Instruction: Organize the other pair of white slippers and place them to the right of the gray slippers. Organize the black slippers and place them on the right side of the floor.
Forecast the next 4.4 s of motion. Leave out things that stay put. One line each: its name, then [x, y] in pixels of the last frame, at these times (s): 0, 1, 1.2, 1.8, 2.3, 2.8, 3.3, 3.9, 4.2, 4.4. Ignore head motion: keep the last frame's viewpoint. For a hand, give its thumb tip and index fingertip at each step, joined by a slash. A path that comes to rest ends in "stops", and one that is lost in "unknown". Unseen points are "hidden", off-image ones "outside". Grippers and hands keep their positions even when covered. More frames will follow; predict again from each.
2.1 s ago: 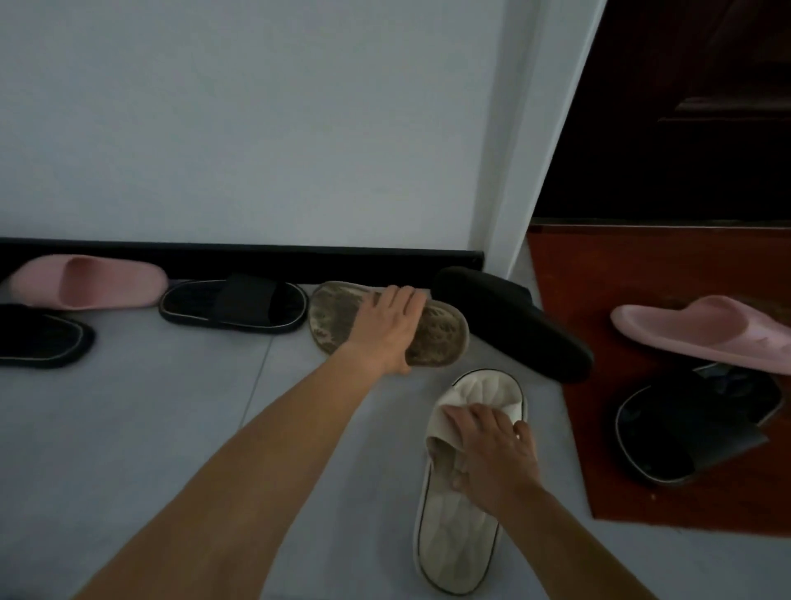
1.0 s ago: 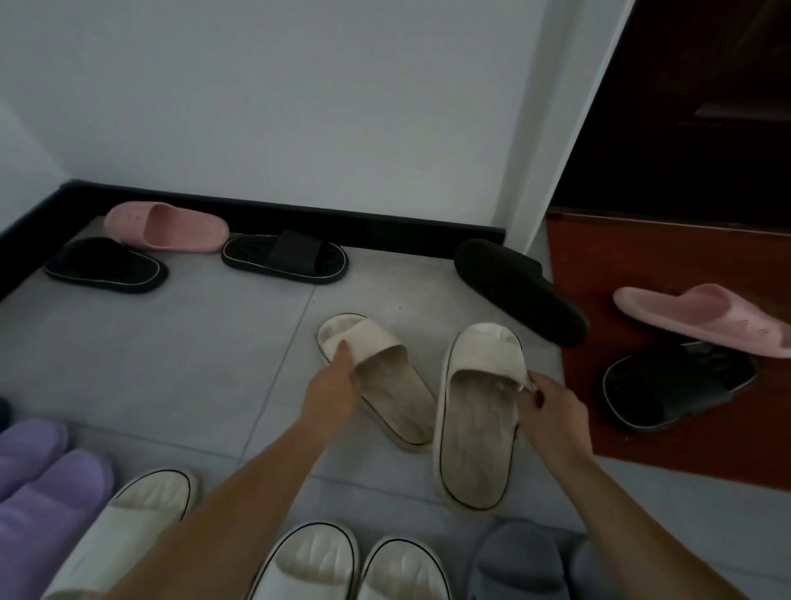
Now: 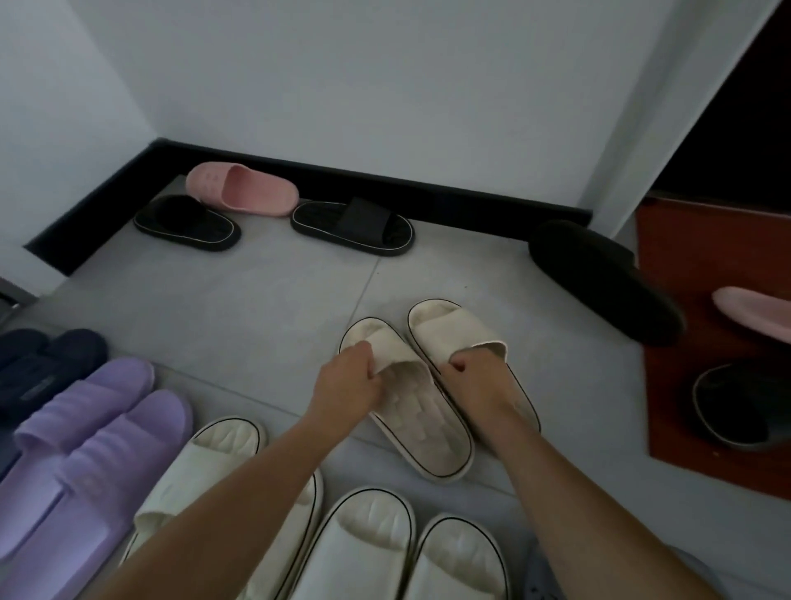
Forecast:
white slipper with black trim: [471, 365] outside outside hidden hidden hidden hidden hidden hidden hidden
white slipper with black trim: [407, 397] outside outside outside stops
black slipper with white trim: [606, 282] [606, 282] [606, 282] [606, 282] [601, 271] [553, 338] [545, 403] [519, 408] [503, 412] [499, 413]
black slipper with white trim: [748, 405] [748, 405] [748, 405] [774, 403] [772, 408] [740, 428] [614, 412] [599, 411] [589, 412] [579, 418]
left hand: [376, 372]/[367, 372] outside outside [689, 379]/[671, 358] [648, 324]/[673, 298] [566, 408]/[556, 380] [548, 441]/[532, 440] [490, 387]/[478, 387] [477, 382]/[462, 382] [477, 386]/[460, 383]
right hand: [449, 365]/[467, 388] outside outside outside [773, 425]/outside [740, 405]/[768, 438] [609, 407]/[611, 383] [582, 394]/[570, 401] [596, 410]/[571, 395] [576, 418]/[548, 399]

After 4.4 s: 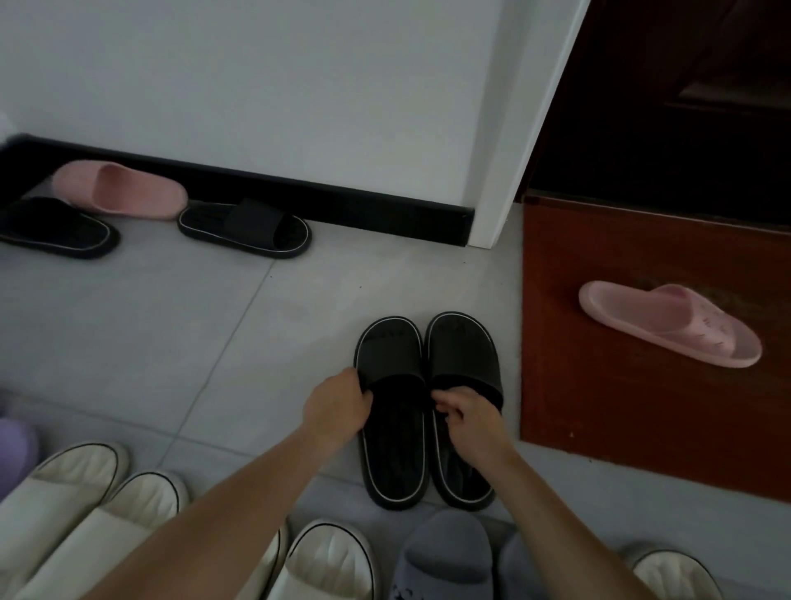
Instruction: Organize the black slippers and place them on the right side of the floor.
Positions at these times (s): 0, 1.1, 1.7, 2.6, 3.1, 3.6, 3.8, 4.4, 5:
black slipper with white trim: [392, 411] [209, 402] [237, 386] [236, 385] [233, 398] [226, 390] [223, 388] [228, 406] [223, 381]
black slipper with white trim: [463, 408] [421, 369] [421, 369] [421, 369] [421, 369] [421, 369] [421, 369] [421, 369] [366, 397]
black slipper with white trim: [245, 229] [245, 229] [245, 229] [238, 226] [266, 281] [292, 370] [292, 371] [288, 390] [283, 389]
left hand: [366, 385]/[351, 384] [158, 392]/[154, 389] [208, 389]/[188, 364] [198, 390]/[190, 377] [206, 393]/[188, 379] [209, 390]/[182, 384] [201, 382]/[182, 380] [207, 397]/[180, 401] [306, 403]/[326, 364]
right hand: [454, 409]/[431, 393] [276, 424]/[278, 384] [237, 282]/[257, 258] [240, 245]/[268, 224] [310, 236]/[319, 249] [298, 308]/[313, 296] [310, 369]/[323, 345] [337, 376]/[336, 387] [328, 396]/[341, 378]

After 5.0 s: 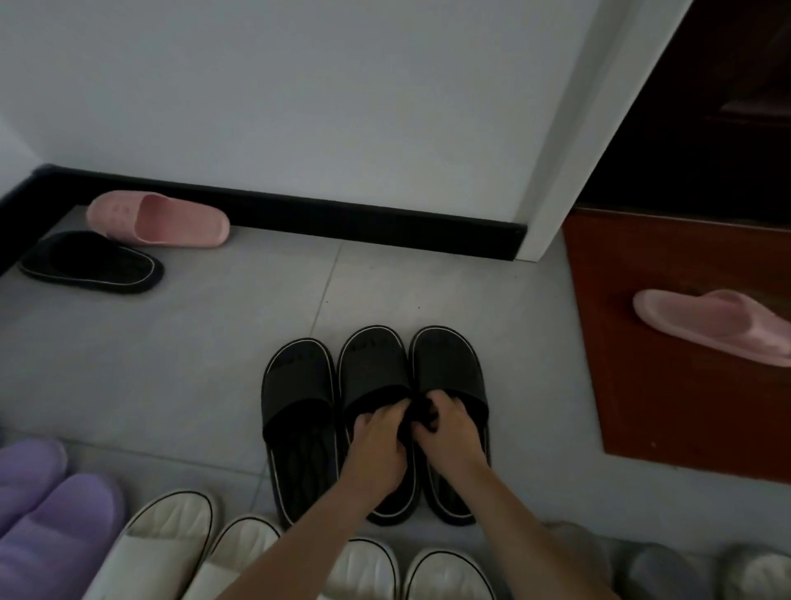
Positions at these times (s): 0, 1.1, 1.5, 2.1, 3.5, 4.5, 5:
black slipper with white trim: [450, 421] outside outside outside stops
black slipper with white trim: [377, 421] outside outside outside stops
black slipper with white trim: [90, 262] [90, 262] [90, 262] [90, 262] [114, 280] [199, 357] [309, 275]
left hand: [392, 431]/[404, 389] outside outside outside [159, 314]/[145, 301] [163, 349]/[161, 357] [273, 295]/[270, 299]
right hand: [413, 422]/[420, 402] outside outside outside [204, 286]/[215, 258] [165, 377]/[176, 375] [335, 269]/[347, 266]

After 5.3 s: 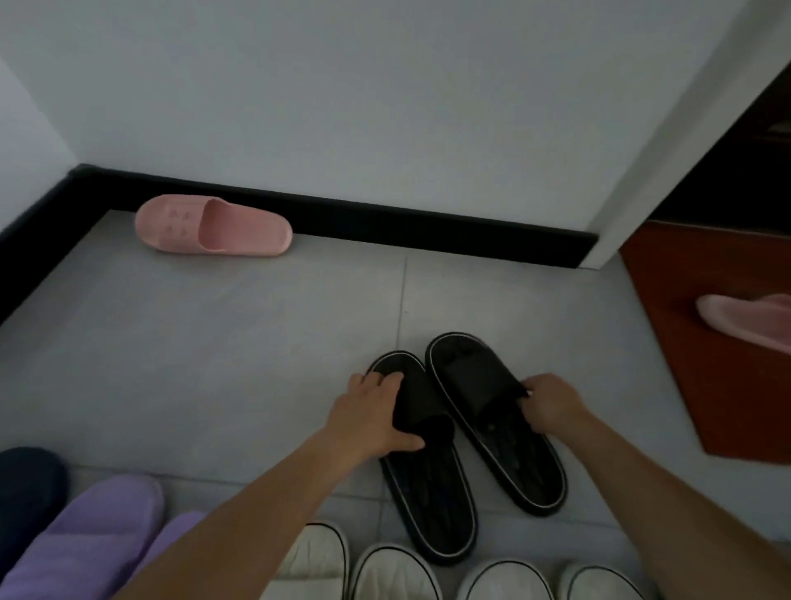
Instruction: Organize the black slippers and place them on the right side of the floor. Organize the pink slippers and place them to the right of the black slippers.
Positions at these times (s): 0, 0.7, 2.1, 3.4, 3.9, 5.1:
black slipper with white trim: [424, 455] [437, 443] outside outside stops
black slipper with white trim: [496, 421] [500, 412] outside outside stops
pink slipper: [749, 320] [749, 320] [749, 320] [749, 320] [754, 324] [402, 428]
left hand: [422, 444]/[396, 370] [451, 405]/[417, 352] outside outside outside [373, 428]/[356, 412]
right hand: [524, 399]/[522, 395] [466, 402]/[489, 420] outside outside outside [484, 361]/[473, 350]

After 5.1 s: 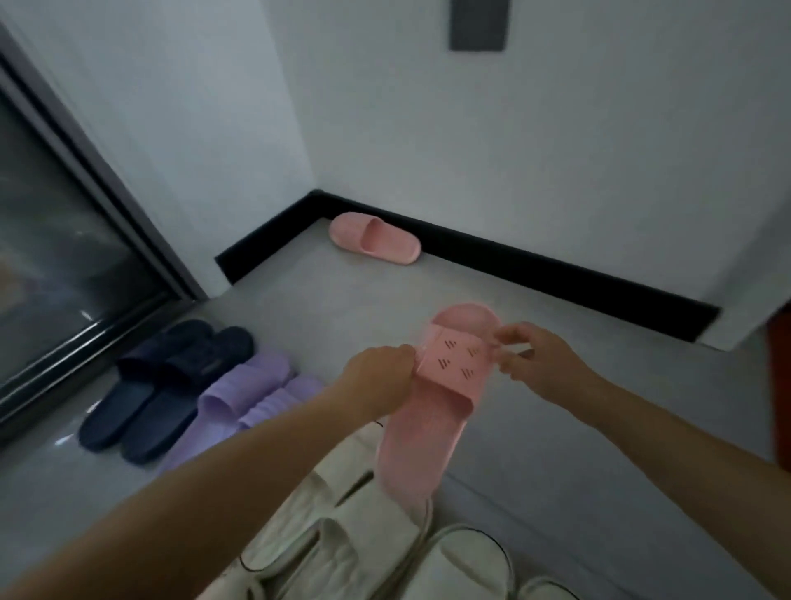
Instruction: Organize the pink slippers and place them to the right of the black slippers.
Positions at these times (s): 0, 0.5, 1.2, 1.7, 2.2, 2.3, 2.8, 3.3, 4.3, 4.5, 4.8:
pink slipper: [438, 398] [328, 304] [324, 311] [335, 314] [448, 354] [469, 364] [684, 446] hidden hidden hidden hidden
pink slipper: [374, 238] [374, 238] [367, 236] [367, 282] [497, 333] [528, 345] outside hidden hidden hidden hidden
left hand: [406, 371]/[401, 361] [306, 296]/[307, 298] [318, 314]/[301, 294] [320, 316]/[306, 293] [442, 339]/[442, 299] [462, 339]/[463, 301] [662, 413]/[656, 342] unknown
right hand: [491, 349]/[489, 342] [363, 277]/[385, 275] [364, 264]/[363, 254] [354, 308]/[356, 300] [482, 345]/[492, 326] [508, 353]/[525, 336] [749, 442]/[772, 422] unknown

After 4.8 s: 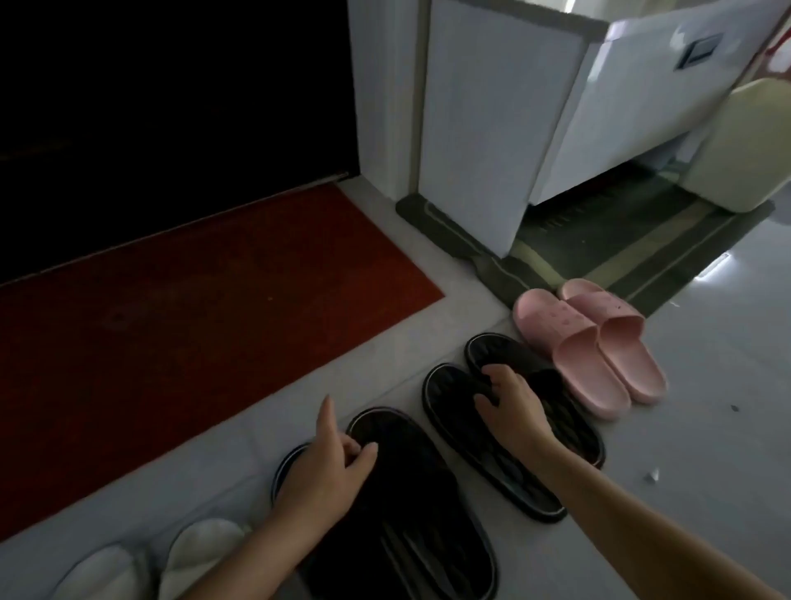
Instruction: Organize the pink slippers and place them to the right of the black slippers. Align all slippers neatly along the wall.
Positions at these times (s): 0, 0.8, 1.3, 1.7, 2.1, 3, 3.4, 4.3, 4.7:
right hand: [477, 396]/[485, 368] outside unknown

